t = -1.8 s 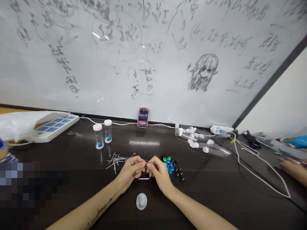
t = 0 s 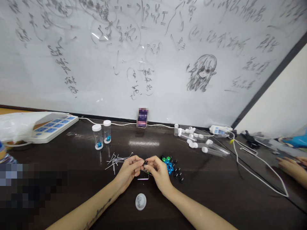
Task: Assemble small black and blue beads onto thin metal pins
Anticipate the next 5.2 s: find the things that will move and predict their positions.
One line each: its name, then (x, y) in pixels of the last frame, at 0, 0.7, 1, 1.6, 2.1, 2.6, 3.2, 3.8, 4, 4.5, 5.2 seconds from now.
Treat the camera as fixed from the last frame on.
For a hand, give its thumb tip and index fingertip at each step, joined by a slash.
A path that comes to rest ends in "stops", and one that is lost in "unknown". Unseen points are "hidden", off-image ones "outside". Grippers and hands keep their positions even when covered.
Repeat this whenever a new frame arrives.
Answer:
right hand: (146, 165)/(146, 163) (148, 162)/(148, 170) (148, 161)/(147, 168) (150, 159)/(147, 163) (148, 161)/(147, 169) (146, 165)/(145, 163) (146, 166)/(146, 161) (146, 165)/(145, 162) (146, 165)/(146, 159) (149, 161)/(146, 166) (146, 163)/(146, 166)

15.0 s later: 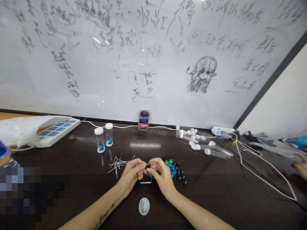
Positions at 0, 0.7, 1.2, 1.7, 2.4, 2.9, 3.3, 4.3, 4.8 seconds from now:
right hand: (149, 168)/(149, 164) (148, 167)/(148, 167) (148, 169)/(148, 167) (148, 168)/(148, 168) (150, 166)/(150, 170) (149, 167)/(148, 165) (150, 166)/(148, 168) (149, 169)/(149, 166) (149, 169)/(149, 165)

